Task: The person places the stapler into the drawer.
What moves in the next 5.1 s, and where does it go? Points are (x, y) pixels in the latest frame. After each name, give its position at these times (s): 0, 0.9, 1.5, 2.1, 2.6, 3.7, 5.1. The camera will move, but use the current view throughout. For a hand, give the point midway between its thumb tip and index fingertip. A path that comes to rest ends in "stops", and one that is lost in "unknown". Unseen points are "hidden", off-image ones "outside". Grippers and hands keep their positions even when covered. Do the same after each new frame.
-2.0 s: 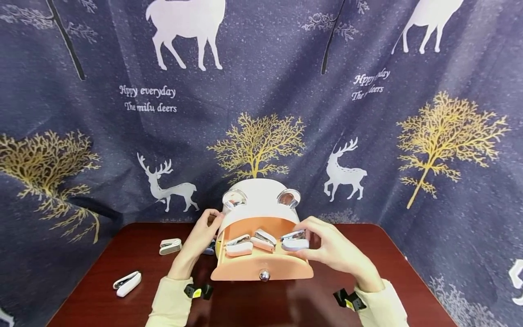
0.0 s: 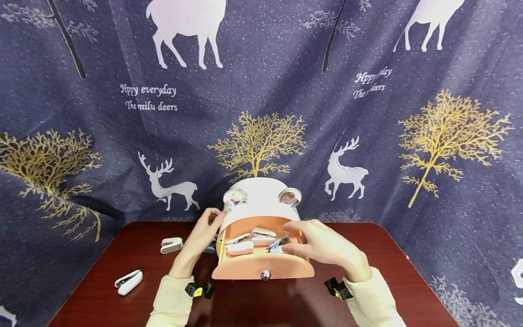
peach drawer with silver knob: (264, 260) (264, 260) (264, 260) (264, 259) (263, 253) (261, 235) (262, 231)
right hand: (282, 241) (298, 255) (277, 280) (265, 280) (261, 271) (260, 241) (273, 237)

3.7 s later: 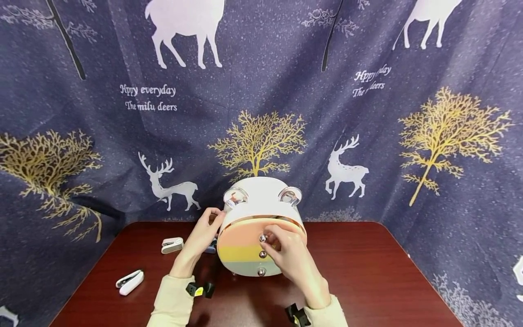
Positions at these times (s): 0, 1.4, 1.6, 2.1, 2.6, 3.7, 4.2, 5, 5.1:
left hand: (223, 214) (223, 214) (223, 214) (223, 214) (223, 215) (221, 219) (221, 228) (247, 245) (252, 249)
right hand: (261, 240) (273, 236) (287, 228) (302, 212) (297, 208) (298, 211) stops

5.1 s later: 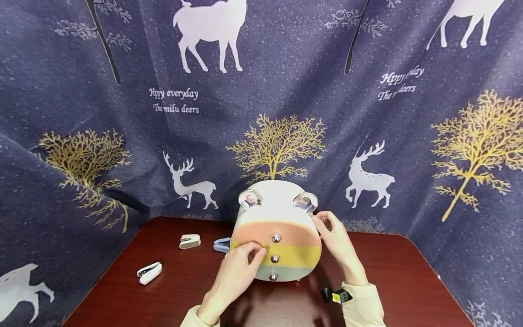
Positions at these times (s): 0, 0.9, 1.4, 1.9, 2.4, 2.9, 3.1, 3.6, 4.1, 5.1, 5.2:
yellow drawer with silver knob: (275, 256) (275, 256) (277, 256) (277, 258) (277, 262) (276, 268) (275, 272) (275, 274) (275, 274) (275, 281) (275, 281)
left hand: (264, 252) (274, 263) (277, 261) (279, 262) (279, 270) (279, 285) (278, 291) (275, 294) (276, 296) (277, 310) (277, 310)

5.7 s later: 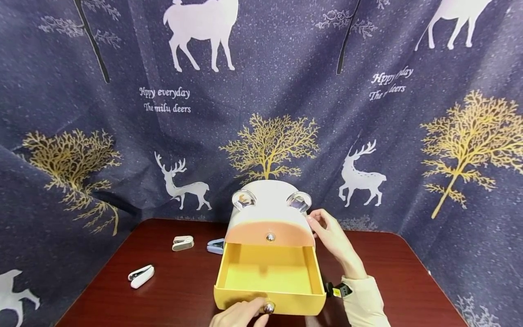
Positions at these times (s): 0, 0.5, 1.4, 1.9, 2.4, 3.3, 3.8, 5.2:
white mini stapler: (141, 276) (141, 276) (141, 276) (141, 276) (144, 274) (149, 271) (163, 266) (248, 261)
left hand: (267, 309) (215, 289) (158, 272) (152, 273) (146, 274) (151, 276) (166, 269) (249, 265)

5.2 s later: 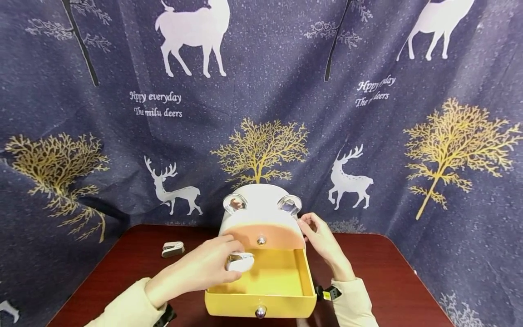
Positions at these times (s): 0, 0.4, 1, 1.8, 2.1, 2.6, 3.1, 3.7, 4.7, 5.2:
white mini stapler: (240, 263) (265, 269) (284, 279) (293, 284) (293, 283) (291, 280) stops
left hand: (241, 267) (262, 274) (286, 284) (296, 288) (293, 287) (294, 282) (287, 272) (239, 238) (203, 232) (211, 240)

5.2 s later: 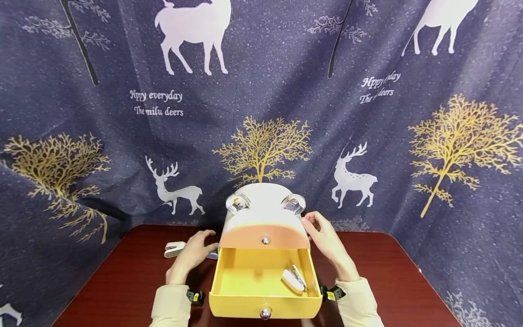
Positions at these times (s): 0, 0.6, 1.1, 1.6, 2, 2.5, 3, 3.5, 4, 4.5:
blue mini stapler: (212, 254) (212, 254) (215, 251) (214, 250) (213, 241) (208, 234) (207, 230) (208, 230) (221, 242) (249, 259)
left hand: (214, 240) (216, 248) (215, 250) (212, 251) (211, 242) (206, 232) (206, 227) (208, 227) (224, 238) (252, 259)

